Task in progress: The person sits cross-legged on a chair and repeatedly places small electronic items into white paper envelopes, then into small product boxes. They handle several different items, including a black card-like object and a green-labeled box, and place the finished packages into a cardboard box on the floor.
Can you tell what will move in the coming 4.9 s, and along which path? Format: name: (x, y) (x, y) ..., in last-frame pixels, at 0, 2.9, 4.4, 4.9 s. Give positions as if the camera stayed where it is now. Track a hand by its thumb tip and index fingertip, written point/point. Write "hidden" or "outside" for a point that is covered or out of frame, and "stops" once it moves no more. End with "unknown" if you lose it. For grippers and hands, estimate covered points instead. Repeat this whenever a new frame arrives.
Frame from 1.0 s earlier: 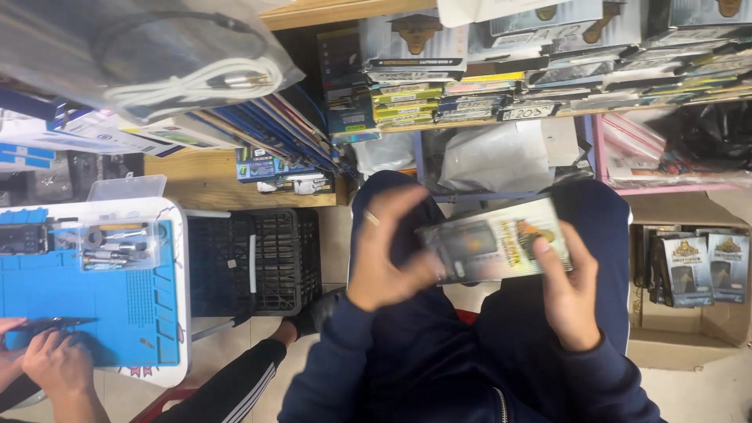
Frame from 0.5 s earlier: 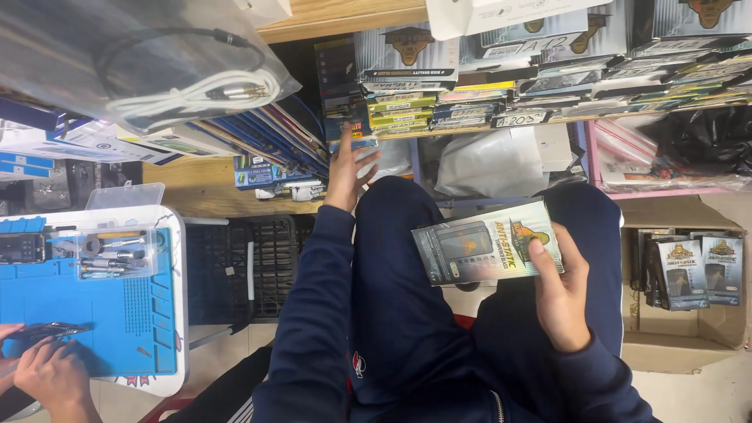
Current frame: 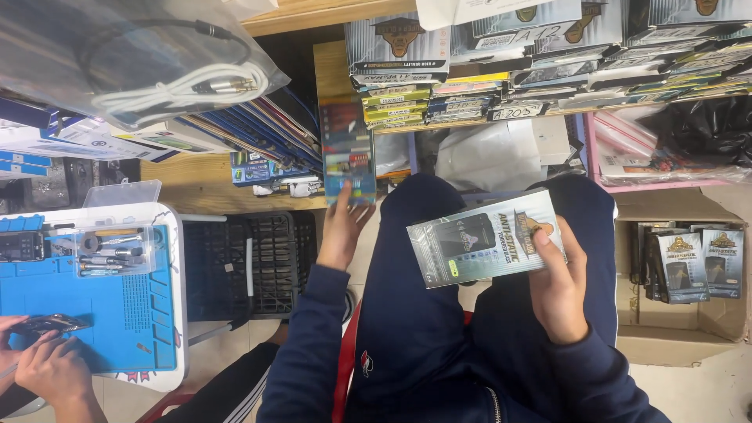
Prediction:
green-labeled antistatic screen protector packs: (484, 239) (724, 246) stops
dark teal product box: (348, 150) (470, 255) (510, 329) (539, 345)
left hand: (347, 185)/(358, 192) (423, 293)/(423, 278) (480, 395)/(506, 336) outside
right hand: (542, 233)/(525, 218) outside (550, 332)/(526, 299) (610, 336)/(556, 298)

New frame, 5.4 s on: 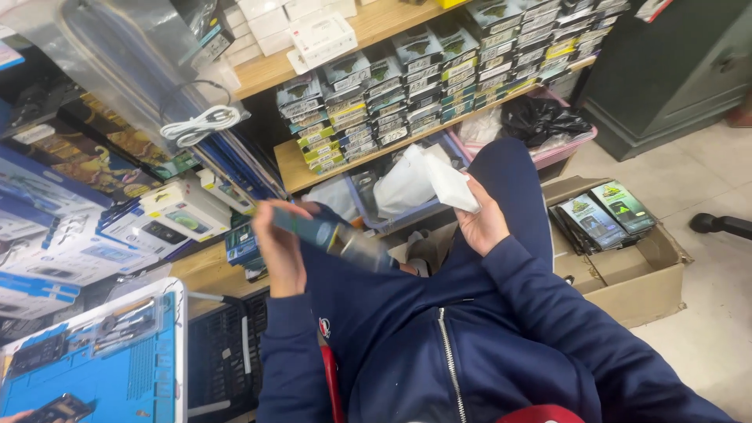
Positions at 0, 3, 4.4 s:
dark teal product box: (323, 234) (572, 280) (572, 280)
stack of white paper envelopes: (450, 182) (391, 244) (384, 252)
left hand: (277, 205)/(303, 209) (410, 255)/(395, 228) (393, 237)/(387, 241)
right hand: (471, 182)/(465, 173) (428, 210)/(416, 243) (440, 207)/(446, 191)

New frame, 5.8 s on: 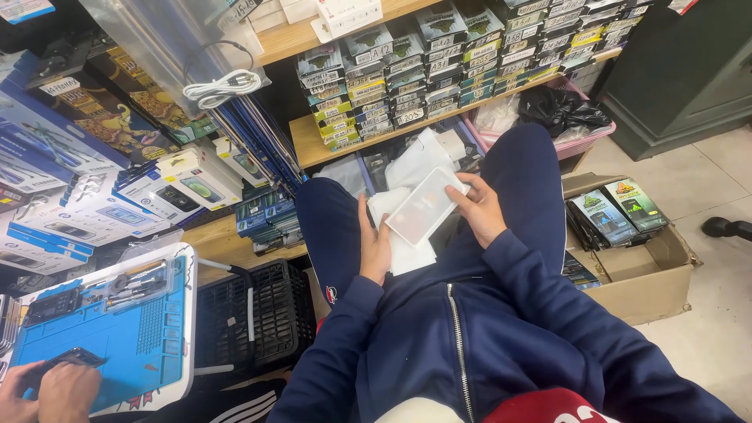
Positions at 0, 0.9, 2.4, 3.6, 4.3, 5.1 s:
stack of white paper envelopes: (397, 230) (411, 248) (409, 242) (403, 238) stops
white paper envelope: (427, 206) (423, 207) (421, 251) (418, 246) stops
left hand: (388, 212)/(368, 194) (414, 216)/(420, 230) (422, 218)/(422, 235) (408, 215)/(413, 232) (411, 217)/(416, 233) (406, 213)/(411, 229)
right hand: (447, 188)/(454, 179) (462, 182)/(454, 184) (462, 177)/(462, 159) (416, 219)/(407, 187) (440, 187)/(444, 159) (445, 190)/(446, 164)

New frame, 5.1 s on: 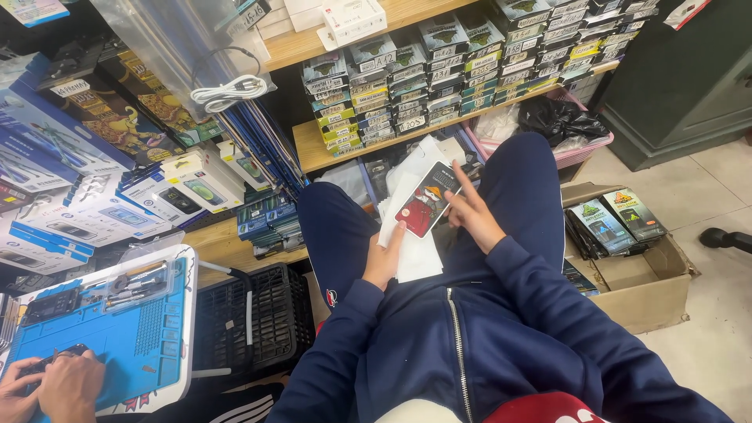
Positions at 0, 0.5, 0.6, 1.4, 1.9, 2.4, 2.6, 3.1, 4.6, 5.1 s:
stack of white paper envelopes: (405, 241) (401, 238) (401, 240) (404, 242) (406, 244) (406, 243) (406, 242) (403, 242) (389, 225) (397, 226)
black and red screen protector: (428, 200) (420, 193) (420, 193) (430, 199) (434, 202) (433, 201) (430, 201) (426, 197) (428, 210) (445, 176)
white paper envelope: (417, 249) (415, 246) (415, 247) (418, 250) (419, 251) (419, 252) (419, 251) (417, 250) (426, 259) (431, 256)
left hand: (408, 216)/(413, 232) (401, 211)/(408, 226) (401, 212)/(407, 226) (409, 216)/(413, 233) (411, 219)/(416, 236) (410, 217)/(413, 234) (410, 216)/(415, 233) (406, 215)/(412, 230) (396, 217)/(393, 221) (412, 223)/(413, 229)
right hand: (446, 194)/(447, 169) (425, 233)/(409, 225) (430, 217)/(415, 209) (422, 231)/(405, 213) (426, 210)/(429, 172) (429, 213)/(416, 196) (445, 196)/(450, 166) (425, 232)/(410, 217) (440, 206)/(435, 200) (450, 188)/(454, 174)

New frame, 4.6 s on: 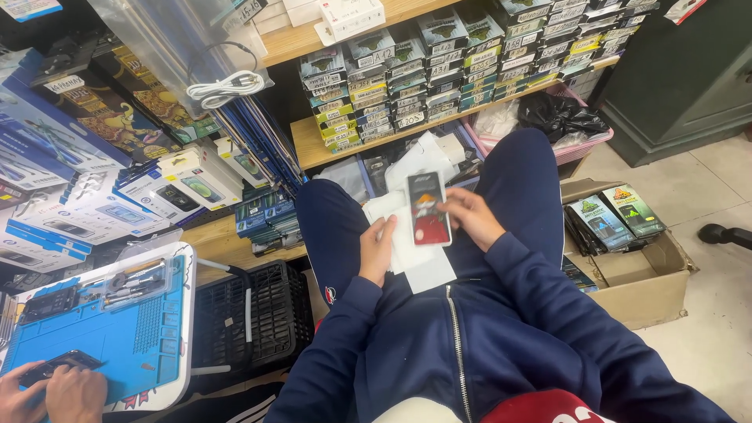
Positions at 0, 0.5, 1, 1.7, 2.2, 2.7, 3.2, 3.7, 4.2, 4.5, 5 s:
stack of white paper envelopes: (388, 223) (396, 224) (393, 222) (398, 223) (395, 221) (404, 217) (419, 233) stops
black and red screen protector: (428, 208) (445, 173) (426, 202) (435, 204) (418, 237) (425, 226) (629, 206) (596, 282) (565, 256) (565, 262) (565, 262)
white paper envelope: (425, 257) (431, 254) (423, 258) (424, 257) (417, 256) (425, 231) (629, 206) (596, 282) (565, 256) (565, 262) (565, 262)
left hand: (395, 215)/(392, 219) (412, 221)/(412, 227) (408, 219)/(414, 226) (421, 225)/(425, 229) (418, 218)/(421, 221) (414, 218)/(421, 220) (413, 219)/(428, 219) (412, 219)/(425, 220) (416, 223)/(430, 219) (412, 225)/(423, 218) (426, 227)/(430, 221)
right hand: (439, 203)/(434, 197) (449, 186)/(453, 171) (437, 203)/(431, 200) (444, 206)/(450, 168) (427, 223)/(425, 197) (445, 203)/(445, 188) (658, 213)/(668, 208) (591, 290)/(600, 287) (573, 246)/(568, 241) (509, 172)/(501, 164) (440, 206)/(439, 198)

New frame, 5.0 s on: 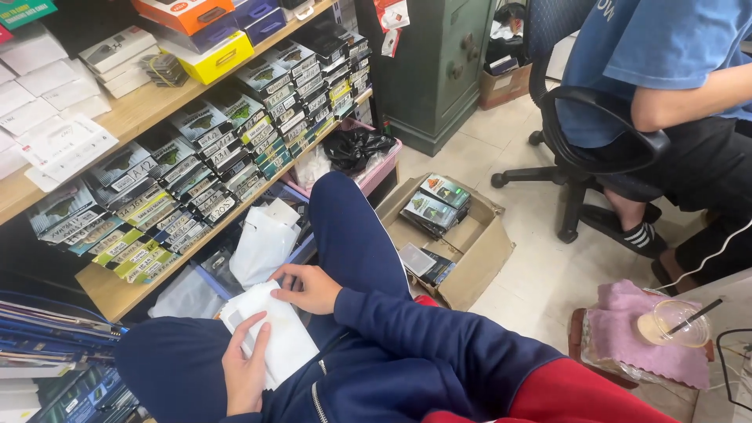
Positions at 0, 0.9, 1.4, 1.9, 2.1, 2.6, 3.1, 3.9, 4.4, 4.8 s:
stack of white paper envelopes: (266, 334) (269, 334) (250, 338) (251, 341) (252, 339) (236, 346) (249, 342) (232, 342) (236, 340) (229, 342)
clear screen protector with yellow logo: hidden hidden (281, 327) (273, 303) (275, 288) (280, 249) (275, 292) (250, 296) (260, 294) (251, 298)
left hand: (266, 325)/(269, 315) (272, 328)/(268, 318) (274, 331)/(270, 320) (273, 332)/(274, 325) (273, 331)/(276, 324) (248, 328)/(254, 323) (268, 327)/(271, 322) (248, 328)/(252, 321) stops
right hand: (273, 294)/(270, 285) (278, 279)/(277, 282) (268, 292)/(266, 296) (268, 275)/(264, 277) (273, 263)/(270, 259) (298, 229)/(290, 231) (276, 257)/(273, 254) (259, 322)/(245, 321) (265, 286)/(251, 268) (257, 337)/(239, 332)

